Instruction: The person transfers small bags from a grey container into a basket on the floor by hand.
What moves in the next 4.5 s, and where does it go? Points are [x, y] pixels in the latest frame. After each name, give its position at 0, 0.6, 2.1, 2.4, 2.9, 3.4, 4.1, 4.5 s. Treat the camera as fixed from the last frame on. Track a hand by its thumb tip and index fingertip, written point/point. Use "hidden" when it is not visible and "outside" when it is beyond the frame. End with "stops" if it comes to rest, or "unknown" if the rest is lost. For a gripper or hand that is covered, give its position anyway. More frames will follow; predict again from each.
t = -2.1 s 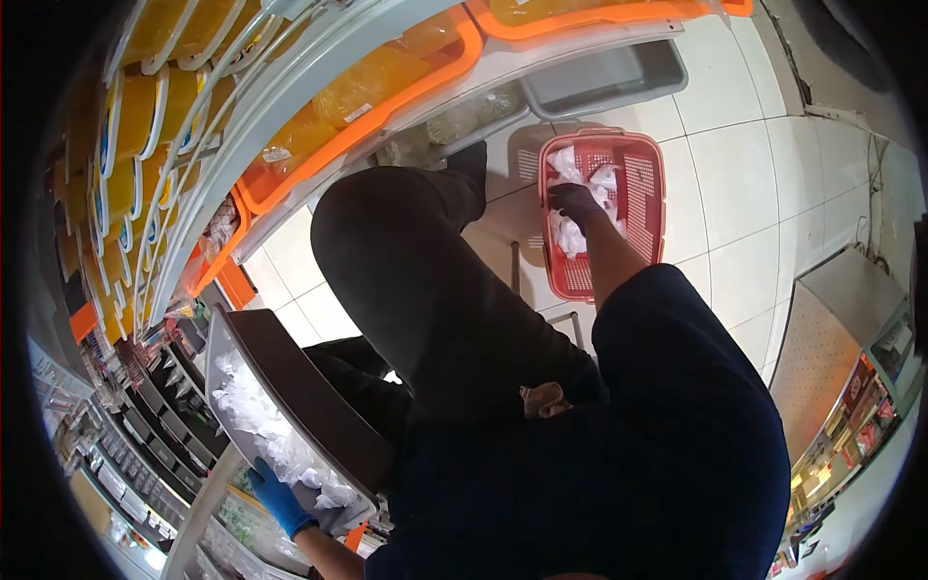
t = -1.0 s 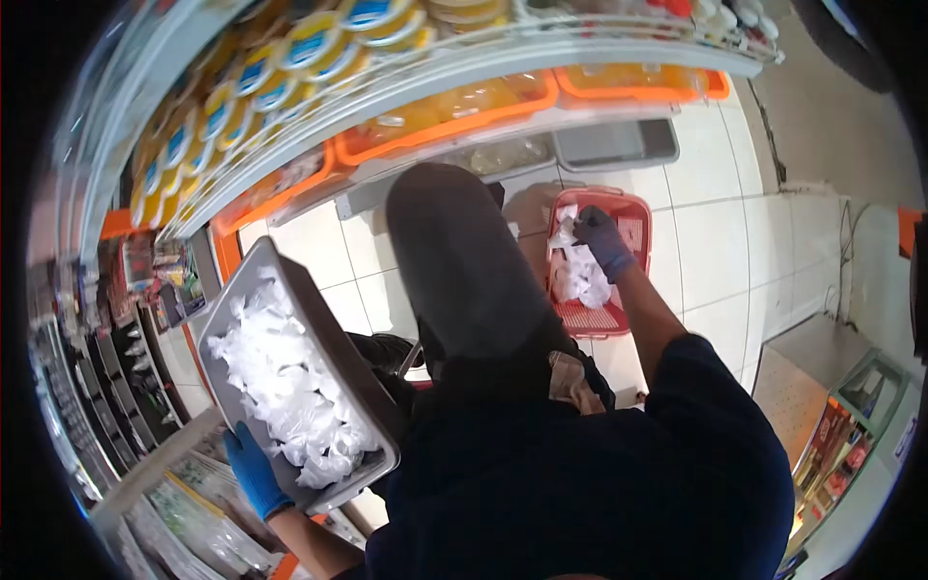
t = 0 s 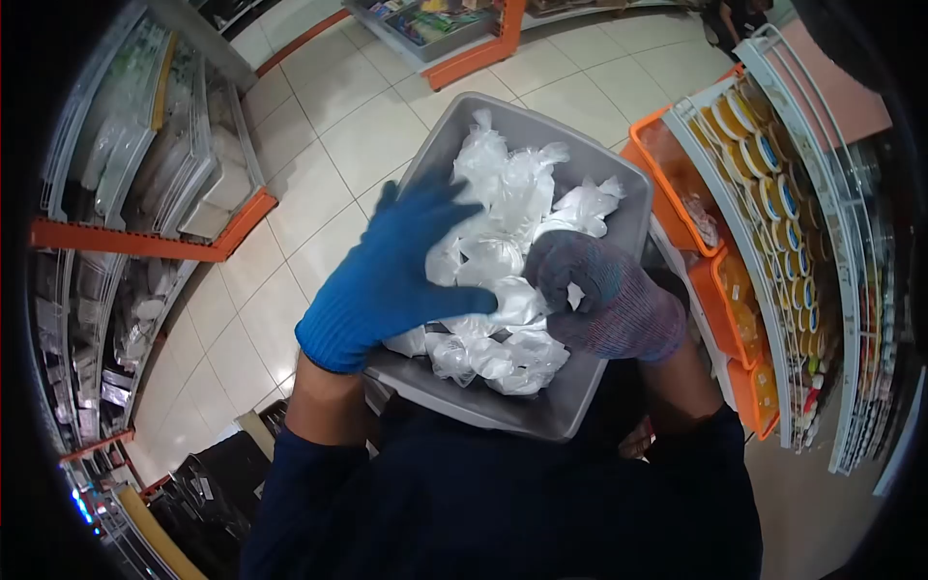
grey plastic container: [508, 264] [508, 264] [523, 287] [524, 288] [452, 249] [412, 238] [442, 236] [395, 216]
red plastic basket: [625, 425] [625, 425] [625, 425] [625, 425] [625, 425] [615, 420] [597, 425] [587, 425]
small white knotted bag: [519, 299] [496, 267] [519, 317] [543, 326] hidden hidden hidden hidden
left hand: [485, 297]/[477, 203] [481, 290]/[473, 243] [458, 243]/[411, 196] [450, 242]/[410, 196] [367, 210]/[349, 203] [352, 203]/[324, 196] [387, 197]/[349, 186] [343, 197]/[305, 181]
right hand: [552, 315]/[552, 297] [509, 288]/[514, 237] [544, 335]/[530, 319] [595, 337]/[589, 319] [658, 352]/[663, 356] [592, 391]/[597, 389] [564, 436]/[564, 430] [593, 395]/[598, 387]

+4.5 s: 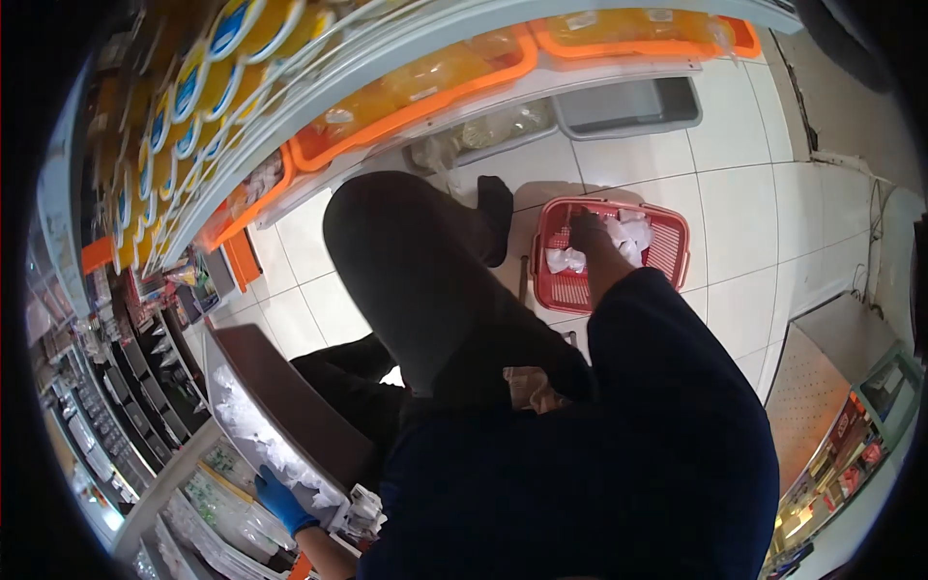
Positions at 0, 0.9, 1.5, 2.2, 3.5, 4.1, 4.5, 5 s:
grey plastic container: [287, 423] [281, 413] [277, 416] [283, 411] [276, 469] [273, 457] [300, 409] [298, 427]
small white knotted bag: [564, 261] [564, 261] [564, 261] [563, 258] [253, 500] [253, 482] hidden hidden
left hand: [261, 466]/[258, 471] [253, 463]/[253, 465] [253, 460]/[255, 462] [251, 457]/[254, 459] [268, 476]/[273, 474] [265, 470]/[269, 468] [270, 462]/[273, 454] [267, 470]/[274, 472]
right hand: [575, 236]/[572, 221] [579, 244]/[582, 243] [563, 237]/[563, 219] [569, 249]/[572, 251] [251, 466]/[242, 467] [267, 462]/[257, 454] [373, 225]/[371, 204] [520, 259]/[548, 239]

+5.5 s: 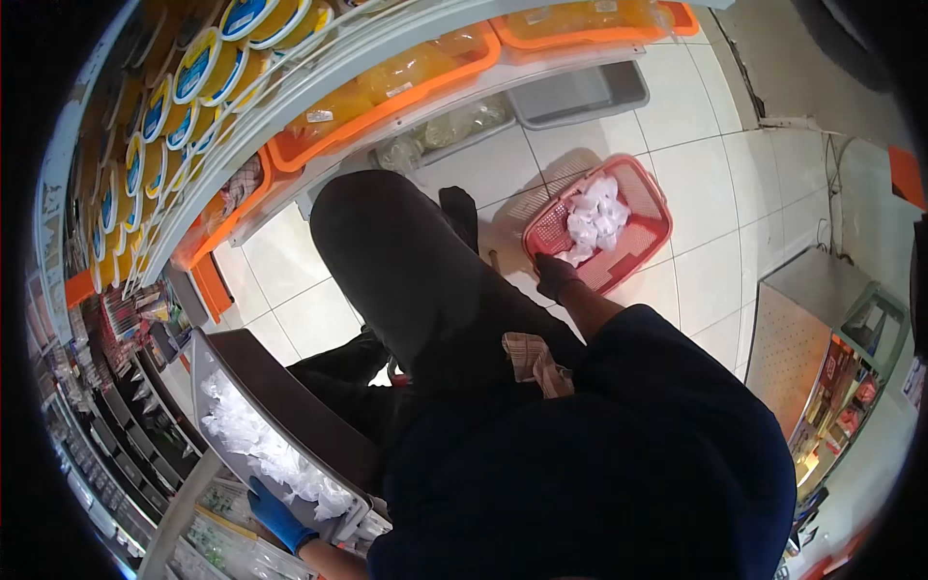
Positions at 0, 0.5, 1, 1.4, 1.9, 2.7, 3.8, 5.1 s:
grey plastic container: [283, 432] [282, 430] [281, 434] [280, 427] [280, 415] [280, 420] [282, 406] [288, 420]
red plastic basket: [597, 226] [577, 240] [581, 226] stops
small white knotted bag: hidden hidden hidden hidden hidden hidden [545, 226] [240, 463]
left hand: [250, 478]/[258, 484] [248, 476]/[253, 479] [246, 480]/[250, 488] [242, 473]/[242, 482] [237, 456]/[241, 463] [241, 463]/[244, 472] [235, 447]/[241, 455] [253, 488]/[245, 483]
right hand: [540, 282]/[539, 264] [575, 291]/[572, 286] [549, 242]/[546, 227] [551, 236]/[551, 224] [572, 239]/[566, 235] [555, 223]/[553, 214] [538, 223]/[541, 221] [238, 460]/[217, 457]

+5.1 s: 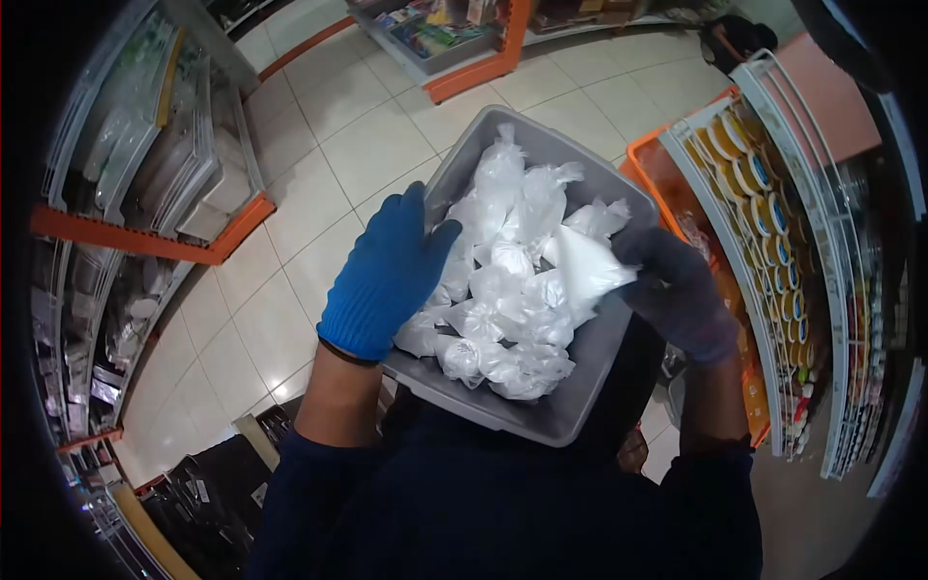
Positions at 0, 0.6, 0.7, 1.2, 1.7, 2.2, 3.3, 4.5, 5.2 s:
grey plastic container: [515, 275] [507, 270] [507, 270] [507, 270] [524, 277] [472, 256] [461, 239] [451, 223] [522, 270]
red plastic basket: [623, 440] [623, 440] [623, 440] [623, 440] [623, 440] [623, 440] [593, 447] [600, 453] [600, 453]
small white knotted bag: [586, 271] [477, 254] [482, 249] [560, 193] [556, 246] hidden hidden hidden hidden
small white knotted bag: hidden hidden hidden hidden hidden hidden hidden [581, 430] [725, 379]
left hand: [446, 227]/[416, 194] [476, 285]/[470, 235] [479, 280]/[472, 235] [484, 279]/[466, 202] [446, 225]/[420, 179] [390, 204]/[367, 183] [422, 188]/[380, 167] [426, 171]/[390, 151] [488, 221]/[471, 185]
right hand: [617, 288]/[625, 258] [537, 264]/[552, 241] [545, 237]/[552, 198] [590, 202]/[592, 184] [570, 255]/[552, 230] [663, 354]/[682, 335] [546, 444]/[547, 439] [582, 431]/[580, 429] [741, 389]/[734, 366]

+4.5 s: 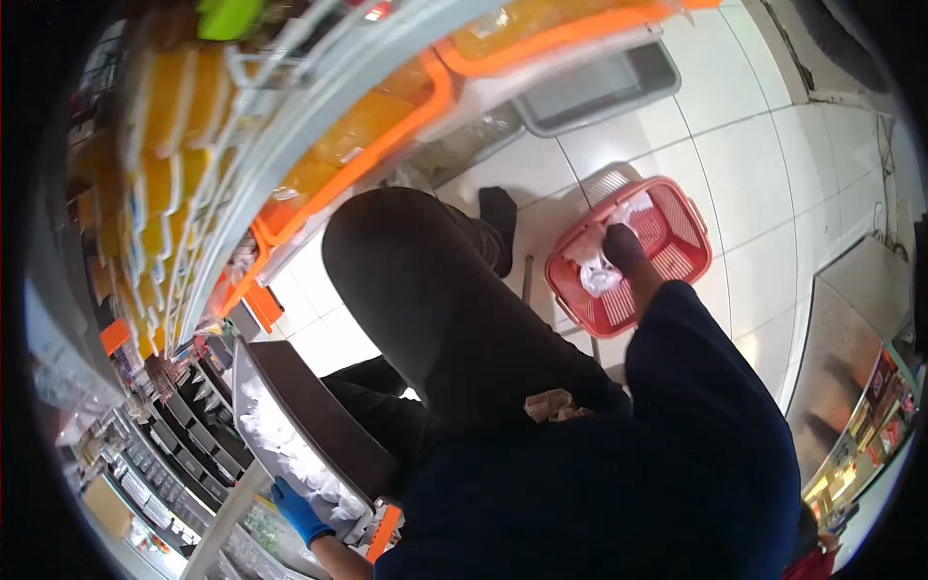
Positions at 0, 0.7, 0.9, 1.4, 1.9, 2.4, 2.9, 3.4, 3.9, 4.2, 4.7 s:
grey plastic container: [312, 435] [313, 439] [302, 472] [303, 475] [303, 475] [306, 477] [323, 445] [324, 453] [320, 446] [316, 449] [317, 459]
small white knotted bag: [606, 236] [279, 427] [254, 514] [285, 519] [260, 468] [277, 441] hidden hidden hidden hidden hidden
left hand: [277, 478]/[276, 479] [278, 491]/[270, 483] [276, 516]/[262, 510] [292, 524]/[284, 513] [283, 514]/[278, 515] [299, 496]/[287, 492] [301, 492]/[304, 487] [294, 494]/[294, 498] [283, 492]/[283, 496] [284, 489]/[283, 494] [294, 497]/[293, 503]
right hand: [607, 238]/[607, 234] [268, 433]/[260, 402] [234, 507]/[233, 500] [279, 519]/[270, 508] [251, 463]/[246, 465] [270, 439]/[268, 433] [368, 242]/[363, 222] [575, 216]/[592, 227] [598, 288]/[603, 271] [627, 304]/[626, 290] [592, 258]/[593, 245]

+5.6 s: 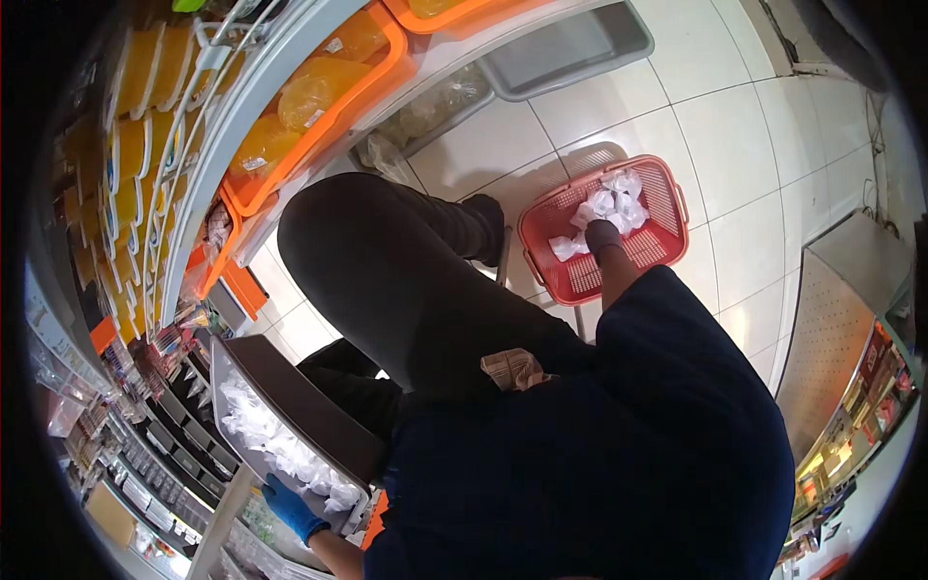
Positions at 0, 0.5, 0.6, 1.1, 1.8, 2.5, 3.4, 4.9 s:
grey plastic container: [297, 412] [296, 393] [290, 386] [246, 468] [258, 483] [275, 442] [309, 408] [292, 422]
red plastic basket: [603, 229] [603, 229] [603, 229] [603, 229] [603, 229] [603, 229] [603, 229] [601, 210]
small white knotted bag: [594, 217] [594, 197] [563, 211] [233, 446] [276, 485] [223, 399] hidden hidden
right hand: [589, 226]/[591, 224] [589, 223]/[587, 223] [584, 230]/[580, 227] [259, 463]/[250, 466] [295, 487]/[266, 467] [214, 396]/[207, 390] [318, 319]/[283, 278] [565, 258]/[574, 240]

